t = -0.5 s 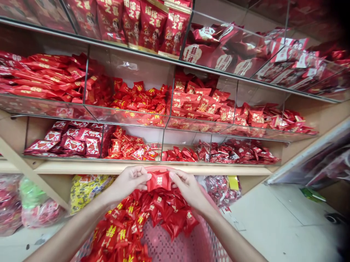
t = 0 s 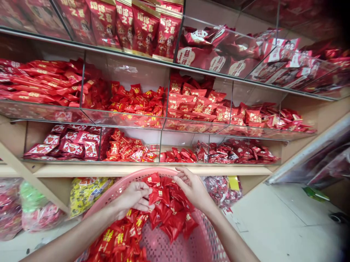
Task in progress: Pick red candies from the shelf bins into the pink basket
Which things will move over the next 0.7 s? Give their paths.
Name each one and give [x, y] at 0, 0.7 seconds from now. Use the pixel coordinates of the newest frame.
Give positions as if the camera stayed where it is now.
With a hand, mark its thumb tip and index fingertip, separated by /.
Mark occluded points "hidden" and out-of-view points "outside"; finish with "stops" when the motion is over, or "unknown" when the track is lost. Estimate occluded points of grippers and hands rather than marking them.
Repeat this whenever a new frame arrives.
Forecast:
left hand: [157, 189]/[149, 192] [158, 197]/[153, 191]

